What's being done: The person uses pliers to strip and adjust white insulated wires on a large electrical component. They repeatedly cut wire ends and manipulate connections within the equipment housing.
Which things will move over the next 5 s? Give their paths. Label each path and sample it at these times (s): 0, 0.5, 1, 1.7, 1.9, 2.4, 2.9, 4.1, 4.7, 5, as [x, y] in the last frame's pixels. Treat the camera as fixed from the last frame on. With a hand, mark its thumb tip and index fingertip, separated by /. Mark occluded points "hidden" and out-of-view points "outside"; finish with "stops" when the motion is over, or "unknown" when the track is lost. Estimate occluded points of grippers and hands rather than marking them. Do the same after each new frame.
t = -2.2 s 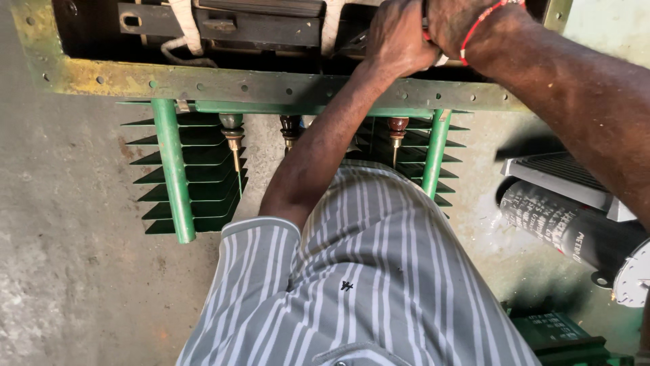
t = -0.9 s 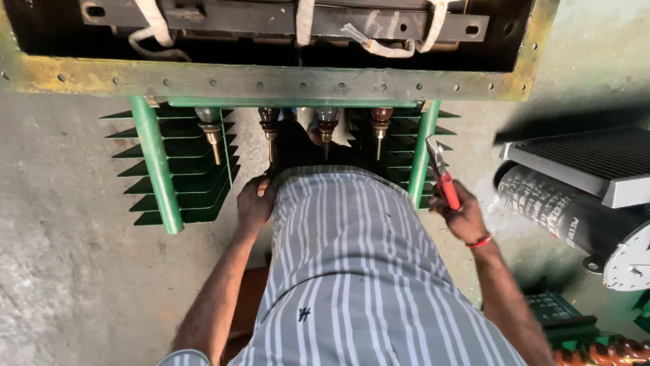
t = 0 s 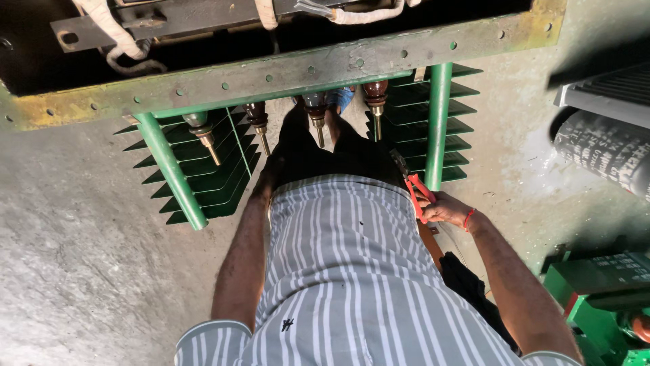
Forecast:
red-handled pliers: [412, 184] [413, 177] [424, 158] [395, 152] [384, 149] [385, 145] [417, 121] [368, 100] [330, 74] [336, 84]
white insulated wire lead: [362, 16] [362, 16] [362, 16] [362, 16] [362, 16] [362, 16] [362, 16] [362, 16] [360, 1] [359, 5]
left hand: [284, 155]/[280, 145] [269, 190]/[269, 186] [263, 190]/[264, 184] [266, 169]/[270, 156] [268, 171]/[261, 161] [245, 195]/[242, 192] [226, 196]/[226, 193] [264, 196]/[256, 176] outside outside
right hand: [426, 216]/[417, 204] [422, 213]/[410, 202] [420, 199]/[415, 189] [410, 228]/[389, 205] [396, 216]/[377, 192] [398, 197]/[380, 177] [429, 177]/[404, 158] [386, 157]/[354, 116] [331, 130]/[315, 99] [330, 136]/[320, 108]

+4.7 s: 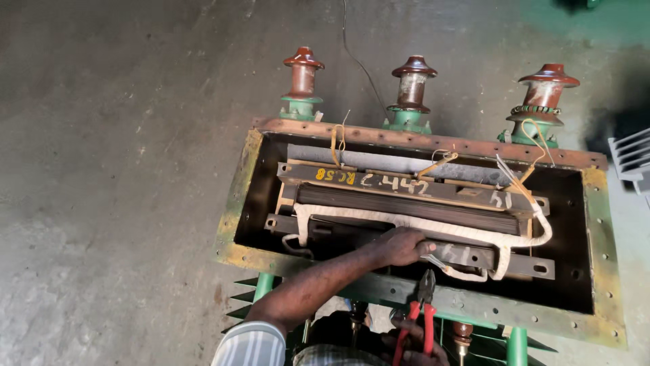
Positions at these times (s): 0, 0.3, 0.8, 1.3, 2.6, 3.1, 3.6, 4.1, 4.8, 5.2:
red-handled pliers: [421, 310] [422, 319] [423, 323] [422, 332] [424, 328] [429, 335] [430, 333] [423, 320] [420, 316] [407, 321]
white insulated wire lead: [457, 273] [454, 275] [461, 276] [469, 282] [468, 285] [466, 286] [470, 287] [468, 284] [466, 287] [459, 291]
left hand: [432, 249]/[422, 246] [437, 265]/[424, 261] [435, 263]/[421, 264] [425, 263]/[414, 266] [430, 271]/[425, 273] [437, 278]/[435, 274] [418, 282]/[430, 270] [433, 289]/[437, 269] [439, 295]/[439, 268] [433, 293]/[431, 282]
right hand: [415, 357]/[403, 324] [410, 364]/[404, 334] outside/[403, 348] outside/[401, 350] outside/[402, 344] outside/[422, 334] outside/[413, 354] outside/[408, 334] [395, 356]/[402, 331] outside/[383, 335]

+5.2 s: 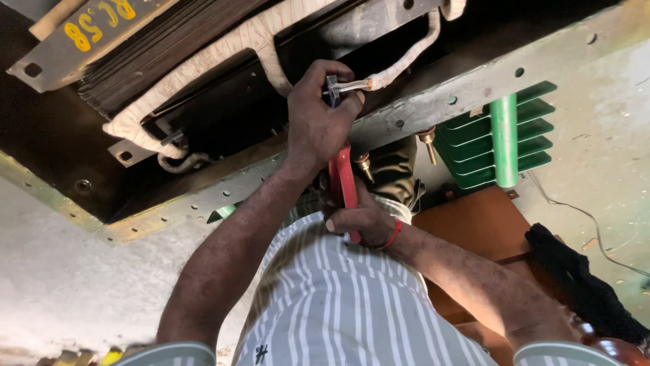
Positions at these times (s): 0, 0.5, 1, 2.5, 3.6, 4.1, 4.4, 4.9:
red-handled pliers: [341, 155] [332, 170] [333, 149] [368, 153] [366, 142] [389, 145] [395, 137] [382, 131]
white insulated wire lead: [388, 76] [380, 82] [386, 67] [389, 67] [386, 66] [406, 54] [421, 55] [408, 56]
left hand: [358, 96]/[349, 79] [331, 114]/[322, 95] [349, 98]/[336, 61] [377, 124]/[374, 107] [390, 129]/[385, 106] [400, 147]/[386, 137] [401, 142]/[388, 135] [401, 133]/[385, 99]
right hand: [338, 228]/[323, 187] [339, 239]/[312, 207] [341, 200]/[302, 164] [391, 227]/[347, 164] [375, 217]/[343, 195] [382, 217]/[363, 199] [392, 210]/[389, 192] [367, 196]/[370, 178]

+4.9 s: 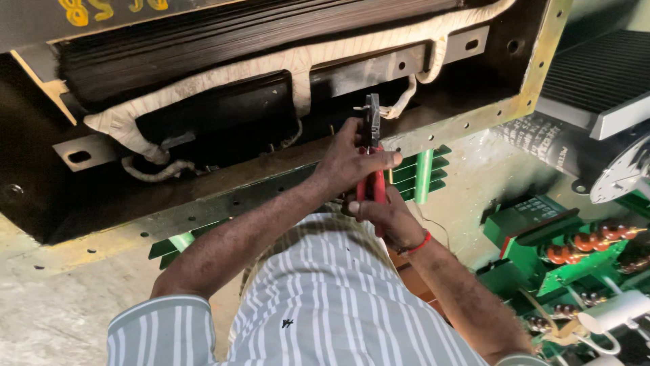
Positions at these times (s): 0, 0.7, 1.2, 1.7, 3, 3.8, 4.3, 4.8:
red-handled pliers: [373, 156] [366, 152] [337, 176] [405, 224] [431, 69] [434, 89] [397, 120] [410, 93]
white insulated wire lead: [400, 105] [404, 109] [403, 112] [403, 112] [378, 89] [371, 102] [355, 123] [363, 121]
left hand: [398, 158]/[374, 131] [382, 139]/[352, 118] [360, 159]/[335, 121] [395, 167]/[396, 163] [339, 100]/[323, 96] [324, 119]/[328, 99] [309, 146]/[306, 139] [319, 144]/[308, 140]
right hand: [359, 206]/[352, 193] [369, 211]/[343, 182] [362, 247]/[326, 213] [413, 282]/[458, 234] [459, 67]/[459, 7] [444, 104]/[492, 30] [399, 133]/[390, 93] [407, 112]/[409, 57]

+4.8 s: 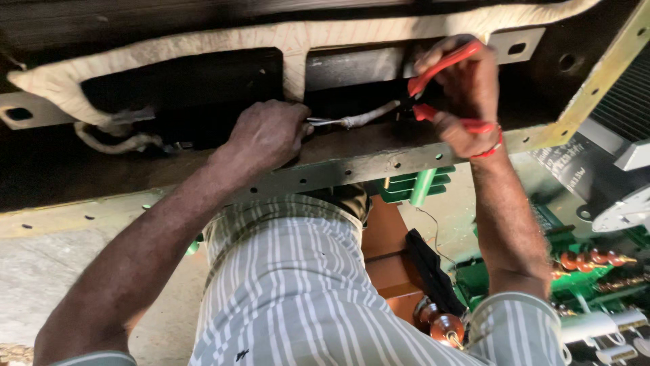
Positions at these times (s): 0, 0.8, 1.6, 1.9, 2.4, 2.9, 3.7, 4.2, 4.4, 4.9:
red-handled pliers: [429, 95] [468, 92] [594, 142] [593, 119] [592, 74] [596, 80] [599, 144] stops
white insulated wire lead: [368, 117] [376, 113] [392, 98] [384, 99] [421, 106] [437, 99] [413, 56] [410, 89] [417, 83] [438, 87]
left hand: [314, 133]/[302, 125] [349, 132]/[340, 127] [352, 119]/[342, 107] [351, 118]/[337, 108] [389, 128]/[368, 125] [396, 129]/[387, 126] [421, 89]/[405, 79] [379, 110]/[371, 93] [384, 85]/[362, 86] [401, 97]/[385, 94]
right hand: [419, 120]/[436, 52] [485, 138]/[571, 36] [595, 116]/[642, 106] unknown

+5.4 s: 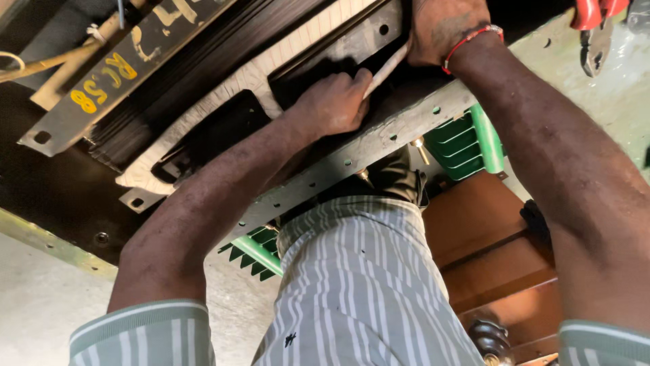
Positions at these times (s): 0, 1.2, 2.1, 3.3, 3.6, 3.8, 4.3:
red-handled pliers: [597, 18] outside [256, 99] [370, 116] [400, 135] [396, 146] [378, 178]
white insulated wire lead: [386, 69] [371, 75] [359, 96] [380, 83] [366, 88] [370, 94] [385, 62]
left hand: [362, 106]/[362, 75] [324, 112]/[315, 116] [330, 121]/[330, 118] [322, 138]/[326, 120] [329, 147]/[315, 117] [339, 155]/[330, 133] [352, 172]/[312, 124]
right hand: [409, 44]/outside outside [319, 60]/outside [405, 153]/[426, 87] [423, 171]/[455, 111] [419, 186]/[450, 129] [389, 225]/[400, 182]

